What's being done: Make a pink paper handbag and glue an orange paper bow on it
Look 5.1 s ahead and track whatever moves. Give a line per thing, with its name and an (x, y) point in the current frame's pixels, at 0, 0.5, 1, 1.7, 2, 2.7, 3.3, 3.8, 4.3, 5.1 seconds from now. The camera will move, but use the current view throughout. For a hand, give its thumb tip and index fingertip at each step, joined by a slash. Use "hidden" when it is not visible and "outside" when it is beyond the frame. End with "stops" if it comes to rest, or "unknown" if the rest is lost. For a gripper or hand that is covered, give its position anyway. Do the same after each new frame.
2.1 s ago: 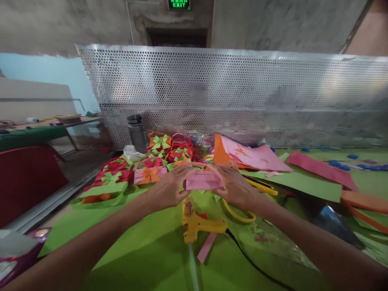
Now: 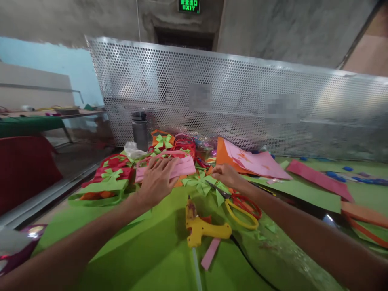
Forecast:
pink paper handbag: (179, 167) (177, 172) (178, 180) (175, 180) (175, 180) (169, 176) (171, 178) (167, 179) stops
yellow hot glue gun: (200, 227) (200, 227) (200, 227) (221, 192) (221, 177) (201, 204) (238, 151) (240, 194) (238, 193) (244, 195)
left hand: (178, 173)/(179, 158) (176, 179)/(177, 166) (176, 187)/(178, 174) (173, 186)/(176, 174) (172, 186)/(176, 173) (168, 182)/(168, 170) (171, 183)/(171, 168) (189, 198)/(191, 188) (200, 194)/(197, 191) unknown
right hand: (209, 174)/(208, 169) (212, 189)/(211, 186) (211, 213)/(215, 210) (224, 203)/(227, 205) (221, 183)/(221, 177) (211, 190)/(209, 193) (227, 166)/(227, 168) (242, 205)/(244, 204) (243, 205)/(246, 207) (251, 205)/(244, 193)

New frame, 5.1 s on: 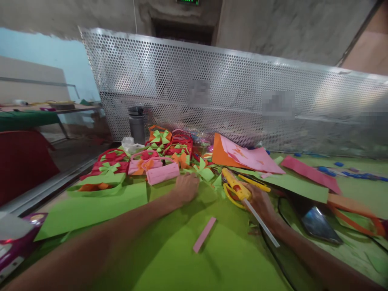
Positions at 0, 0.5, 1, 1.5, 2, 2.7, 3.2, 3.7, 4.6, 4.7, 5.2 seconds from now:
yellow hot glue gun: (236, 188) (252, 178) (229, 178) (220, 168) (240, 167) (235, 150) (225, 143) (217, 137) (209, 181) (208, 183) (213, 183)
green paper bow cutout: (196, 173) (192, 171) (166, 147) (161, 154) (190, 170) (218, 185) (214, 187) (213, 187) (201, 189) stops
orange paper bow cutout: hidden hidden hidden hidden hidden hidden hidden (208, 157) (196, 225) (195, 225) (194, 222)
small pink paper strip: (204, 234) (204, 234) (202, 190) (203, 173) stops
right hand: (243, 197)/(237, 186) (238, 189)/(239, 190) (218, 194)/(213, 196) (211, 182)/(210, 185) (228, 176)/(224, 179) (222, 161)/(224, 163) unknown

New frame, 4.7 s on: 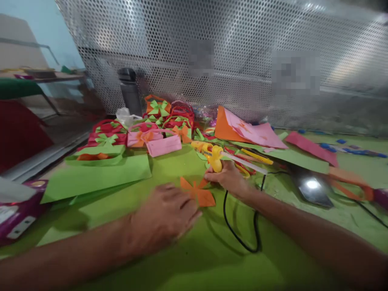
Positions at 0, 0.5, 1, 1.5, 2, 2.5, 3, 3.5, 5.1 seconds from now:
yellow hot glue gun: (211, 154) (215, 155) (222, 147) (225, 146) (223, 149) (227, 146) (244, 130) (213, 154) hidden
orange paper bow cutout: (198, 192) (197, 189) (199, 185) (202, 176) (201, 181) (202, 178) (209, 161) (204, 187) (197, 194)
left hand: (199, 209)/(190, 213) (211, 250)/(202, 227) (209, 263)/(199, 269) (200, 230)/(193, 206) (199, 228)/(190, 222) (193, 230)/(190, 220) (170, 182)/(165, 186) (185, 205)/(188, 206) (203, 235)/(193, 216)
right hand: (205, 177)/(208, 176) (207, 174)/(211, 175) (210, 169)/(215, 168) (214, 165)/(219, 168) (212, 168)/(217, 170) (214, 165)/(219, 166) (224, 152)/(232, 153) (210, 176)/(212, 175) unknown

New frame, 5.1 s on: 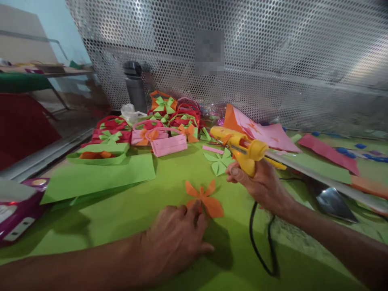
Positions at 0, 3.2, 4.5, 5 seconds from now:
yellow hot glue gun: hidden (242, 202) hidden (260, 182)
left hand: (210, 247)/(199, 223) (211, 251)/(204, 213) (210, 247)/(204, 217) (213, 245)/(202, 210)

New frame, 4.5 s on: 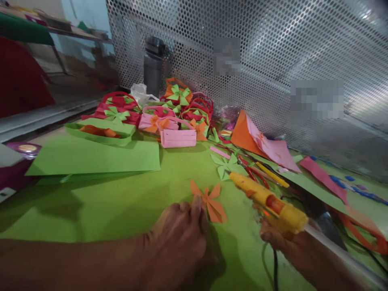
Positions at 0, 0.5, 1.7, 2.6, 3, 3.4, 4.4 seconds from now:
yellow hot glue gun: hidden (265, 196) (268, 209) stops
left hand: (209, 254)/(204, 221) (213, 253)/(203, 213) (212, 251)/(204, 211) (215, 245)/(204, 213) (217, 250)/(202, 217) (215, 251)/(200, 222) (212, 249)/(202, 220)

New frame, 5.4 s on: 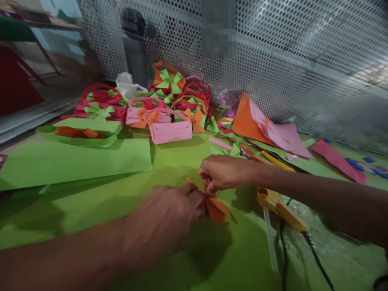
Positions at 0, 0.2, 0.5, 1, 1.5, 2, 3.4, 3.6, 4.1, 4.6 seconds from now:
left hand: (200, 207)/(202, 204) (195, 187)/(204, 193) (190, 192)/(216, 199) (193, 197)/(211, 199) (188, 191)/(206, 197) (192, 194)/(203, 199) (190, 193)/(204, 197) (190, 193)/(204, 197) (191, 196)/(205, 198) (198, 193)/(204, 197)
right hand: (209, 195)/(213, 190) (206, 195)/(212, 188) (212, 191)/(211, 191) (208, 192)/(210, 187) (238, 218)/(231, 205) (222, 199)/(216, 198) (220, 203)/(218, 206) (221, 204)/(220, 208) (220, 196)/(221, 204) (220, 195)/(221, 203)

